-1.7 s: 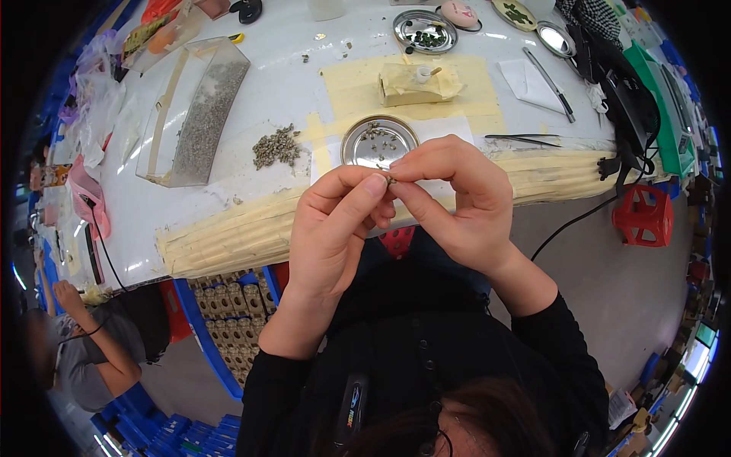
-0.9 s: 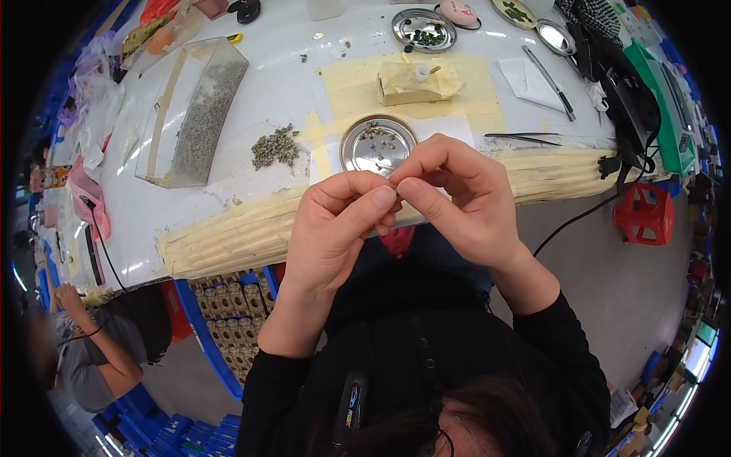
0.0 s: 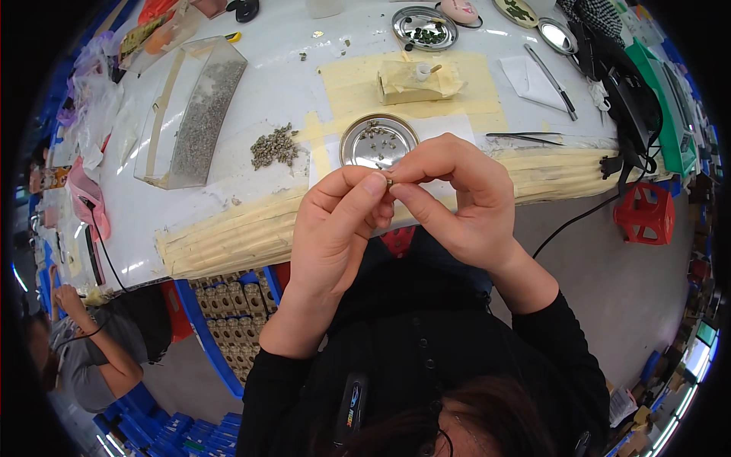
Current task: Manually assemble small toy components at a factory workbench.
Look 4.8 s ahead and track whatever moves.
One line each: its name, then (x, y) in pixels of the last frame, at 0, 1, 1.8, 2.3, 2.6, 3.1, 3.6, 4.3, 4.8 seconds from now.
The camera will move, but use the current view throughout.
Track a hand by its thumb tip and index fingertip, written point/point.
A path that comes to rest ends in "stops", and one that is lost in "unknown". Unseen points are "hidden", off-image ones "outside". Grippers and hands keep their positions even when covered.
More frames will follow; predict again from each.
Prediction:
small metal toy component: (389, 181) (392, 186) (396, 177) (389, 173) (370, 172) (348, 149) hidden hidden hidden
small metal toy component: hidden hidden hidden hidden hidden hidden hidden (363, 145) (390, 168)
left hand: (366, 178)/(383, 178) (367, 180)/(385, 183) (388, 190)/(380, 175) (379, 185)/(373, 173) (363, 183)/(358, 174) (344, 160)/(341, 149) (286, 147)/(283, 141) (356, 159)/(343, 139) (383, 181)/(360, 152)
right hand: (399, 189)/(400, 174) (404, 184)/(395, 173) (406, 170)/(388, 169) (408, 162)/(388, 159) (459, 137)/(446, 130) (453, 142)/(448, 134) (455, 141)/(452, 135) (416, 164)/(411, 149) (402, 169)/(398, 153)

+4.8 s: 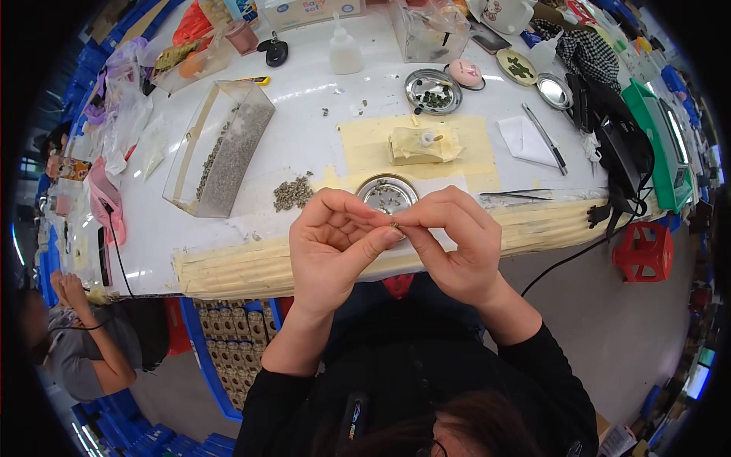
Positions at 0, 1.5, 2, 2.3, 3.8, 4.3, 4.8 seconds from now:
small metal toy component: (394, 224) (396, 220) (400, 213) (398, 212) (393, 211) (395, 209) hidden
left hand: (388, 235)/(370, 209) (388, 227)/(384, 215) (389, 218)/(388, 206) (387, 218)/(386, 206) (386, 218)/(379, 209) (388, 216)/(382, 207) (397, 224)/(398, 218)
right hand: (404, 225)/(401, 213) (411, 228)/(401, 211) (418, 221)/(401, 208) (413, 221)/(402, 207) (402, 223)/(394, 204) (407, 217)/(399, 201) (450, 194)/(446, 184)

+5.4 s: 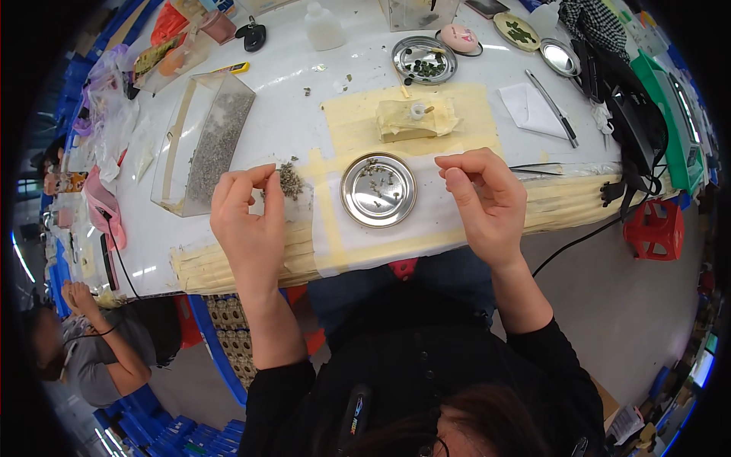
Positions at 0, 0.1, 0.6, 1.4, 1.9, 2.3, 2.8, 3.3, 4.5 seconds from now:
small metal toy component: hidden hidden hidden (392, 219) (392, 216) (397, 217) (396, 218) (394, 222) (389, 189)
left hand: (277, 177)/(274, 168) (271, 167)/(268, 162) (301, 164)/(296, 162) (386, 231)/(382, 216) (386, 228)/(378, 215) (386, 226)/(382, 211) (380, 224)/(384, 215) (387, 230)/(385, 215) (379, 198)/(377, 182)
right hand: (448, 172)/(443, 163) (449, 172)/(442, 163) (444, 178)/(438, 168) (401, 221)/(398, 208) (402, 220)/(400, 206) (403, 216)/(404, 208) (401, 223)/(406, 213) (406, 215)/(395, 215) (422, 171)/(426, 162)

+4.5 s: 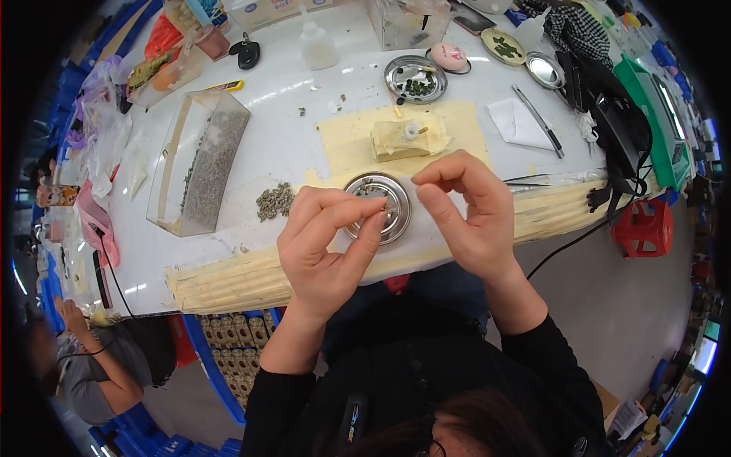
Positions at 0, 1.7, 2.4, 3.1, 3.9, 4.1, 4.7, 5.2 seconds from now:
small metal toy component: (387, 208) (385, 196) (385, 196) (385, 196) (386, 196) (384, 197) stops
thin glue applicator needle with yellowish grip: (423, 129) (419, 175) (421, 170) (420, 171) (423, 165) (453, 137) (417, 125) (422, 132)
right hand: (419, 190)/(423, 181) (428, 171)/(421, 167) (437, 160)/(422, 164) (434, 161)/(419, 164) (434, 155)/(421, 160) (460, 132)/(449, 133) (422, 130)/(429, 122) (392, 198)/(384, 196)

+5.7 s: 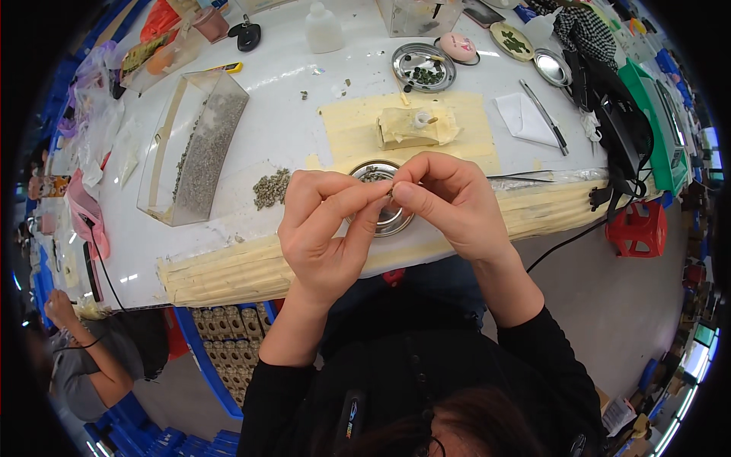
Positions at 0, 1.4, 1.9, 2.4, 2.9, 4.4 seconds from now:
left hand: (380, 197)/(381, 182) (381, 193)/(385, 180) (382, 189)/(383, 177) (386, 198)/(390, 183) (391, 198)/(397, 183) (386, 194)/(385, 180)
right hand: (401, 188)/(391, 190) (400, 193)/(405, 181) (401, 190)/(410, 177) (406, 186)/(397, 187) (414, 190)/(415, 188) (402, 192)/(412, 186)

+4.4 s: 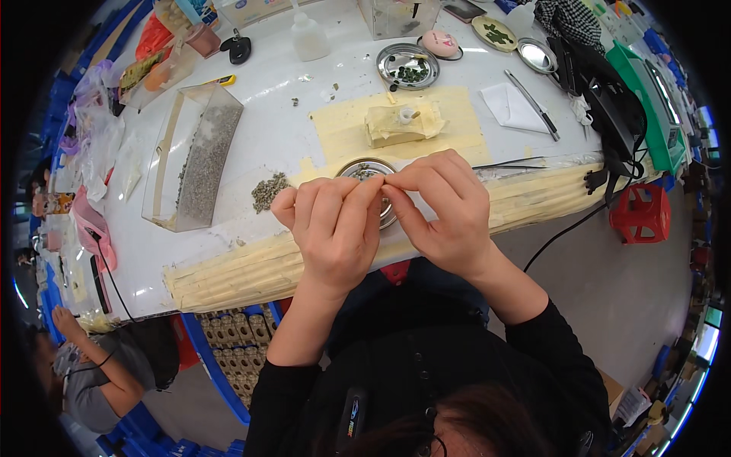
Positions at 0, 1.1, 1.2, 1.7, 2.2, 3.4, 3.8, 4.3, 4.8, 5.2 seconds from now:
small metal toy component: (383, 183) (390, 187) (390, 188) (385, 197) (386, 184) (388, 190) (388, 193) (364, 219) (394, 231) (397, 224)
left hand: (377, 190)/(375, 176) (378, 199)/(380, 184) (379, 199)/(381, 185) (378, 203)/(373, 192) (379, 195)/(378, 180) (380, 196)/(378, 187) (382, 202)/(382, 193) (359, 226)/(355, 220) (386, 239)/(384, 227) (392, 230)/(388, 221)
right hand: (392, 187)/(400, 180) (398, 189)/(391, 191) (399, 189)/(390, 192) (392, 189)/(379, 197) (396, 188)/(401, 183) (397, 188)/(387, 193) (399, 192)/(388, 195) (428, 212)/(422, 201) (404, 242)/(394, 223) (404, 235)/(396, 217)

